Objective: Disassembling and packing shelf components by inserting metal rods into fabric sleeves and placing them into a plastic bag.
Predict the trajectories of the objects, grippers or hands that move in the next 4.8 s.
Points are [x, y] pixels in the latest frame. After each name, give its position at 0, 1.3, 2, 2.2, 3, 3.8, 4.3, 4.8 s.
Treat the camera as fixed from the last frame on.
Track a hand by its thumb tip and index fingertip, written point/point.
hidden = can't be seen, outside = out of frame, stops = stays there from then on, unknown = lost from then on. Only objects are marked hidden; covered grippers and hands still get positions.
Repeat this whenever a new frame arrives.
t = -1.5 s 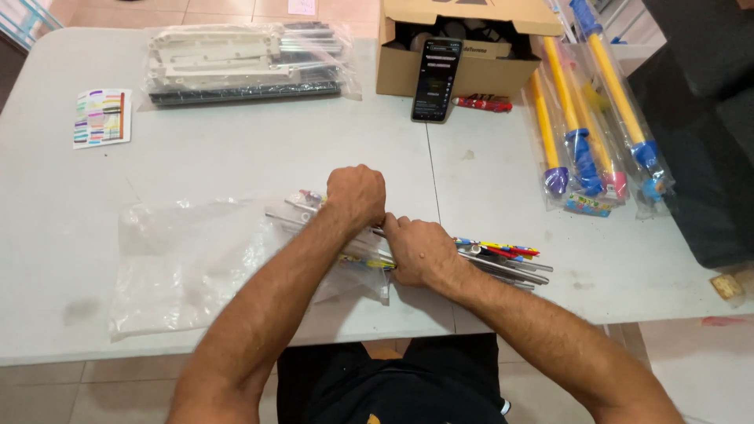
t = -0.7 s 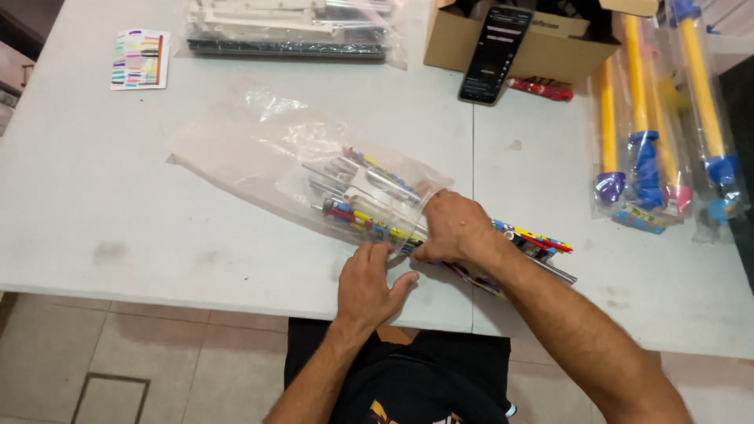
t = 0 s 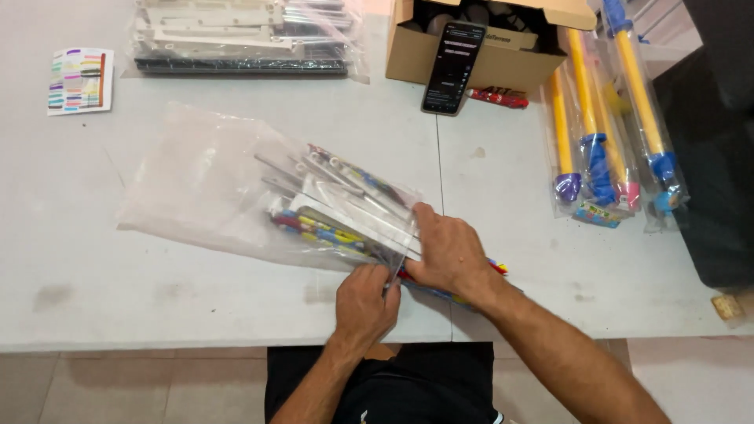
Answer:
clear plastic zip bag: [269, 194] [269, 193] [267, 193] [267, 192] [261, 198] [270, 196] [270, 203] [229, 57]
bundle of metal rods, white brackets and colorful fabric: [383, 230] [382, 232] [381, 231] [379, 231] [370, 223] [360, 226] [342, 234] outside
left hand: [396, 280]/[388, 287] [386, 282]/[377, 286] [388, 280]/[377, 286] [387, 280]/[379, 285] [399, 286]/[382, 283] [435, 307]/[387, 274] [386, 298]/[369, 305] outside
right hand: [397, 263]/[418, 217] [423, 212]/[409, 190] [427, 211]/[421, 192] [472, 248]/[457, 221] [480, 207]/[467, 210] [404, 203]/[403, 205] [395, 232]/[392, 228] outside

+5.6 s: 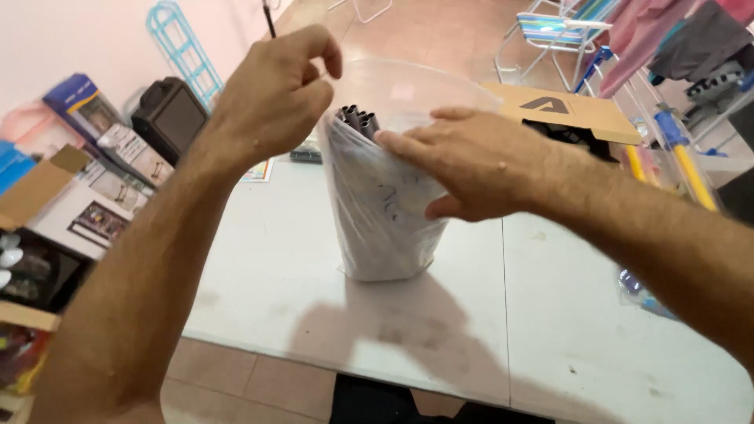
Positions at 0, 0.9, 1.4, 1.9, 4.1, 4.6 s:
clear plastic zip bag: [386, 188] [397, 198] [397, 208] [388, 208] hidden [347, 137]
bundle of metal rods, white brackets and colorful fabric: [386, 198] [394, 214] [394, 221] [389, 228] hidden hidden
left hand: [307, 85]/[327, 85] [315, 102]/[319, 83] [276, 117]/[255, 114] [249, 134]/[207, 128] unknown
right hand: [433, 212]/[385, 130] [350, 121]/[350, 76] [294, 124]/[312, 131] [501, 129]/[535, 134] [705, 395]/[705, 394] outside

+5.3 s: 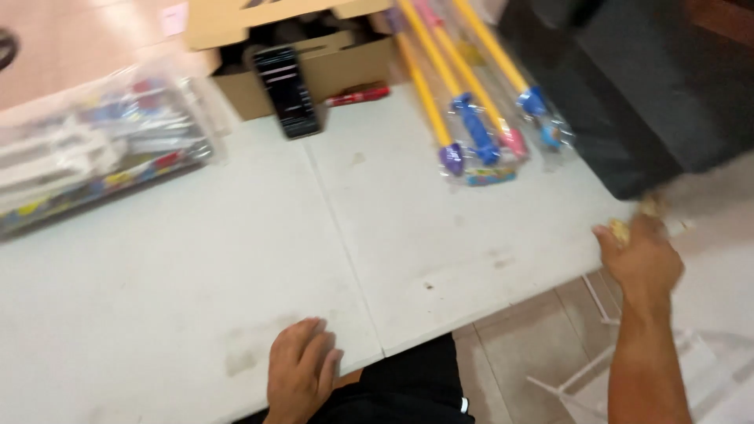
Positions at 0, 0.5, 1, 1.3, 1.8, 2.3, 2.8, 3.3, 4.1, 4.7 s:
yellow crackers: [622, 231] [611, 228] [608, 226] [601, 230] [601, 235] [604, 267] [617, 251] [609, 243] [450, 309] [254, 411]
left hand: [336, 350]/[329, 337] [327, 354]/[325, 348] [325, 356]/[323, 351] [325, 356]/[322, 351] [326, 356]/[323, 352] [333, 353]/[328, 350] [330, 355]/[325, 351] [328, 358]/[328, 351] [348, 361]/[343, 341] [323, 372]/[315, 355]
right hand: [598, 227]/[642, 213] [623, 238]/[621, 234] [610, 227]/[616, 231] [609, 220]/[609, 235] [617, 230]/[615, 232] [614, 258]/[619, 243] [607, 239]/[627, 250] [605, 242]/[621, 232] [475, 298]/[482, 288] [324, 373]/[330, 355]

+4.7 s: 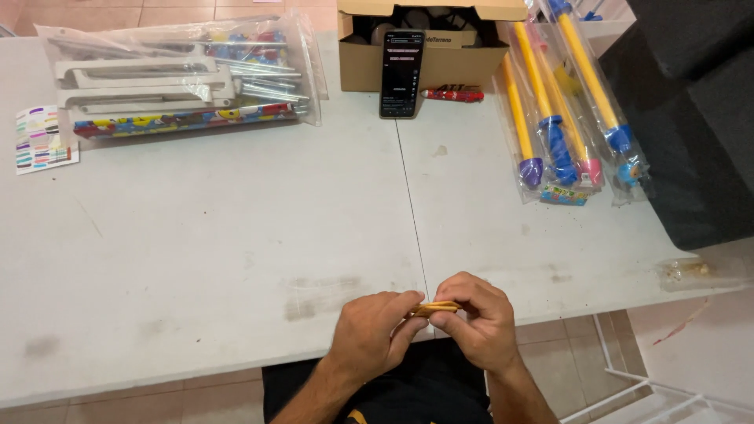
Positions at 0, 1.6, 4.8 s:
left hand: [423, 317]/[419, 300] [493, 257]/[527, 280] outside
right hand: [432, 316]/[436, 303] [430, 292]/[433, 283] [293, 374]/[265, 359]

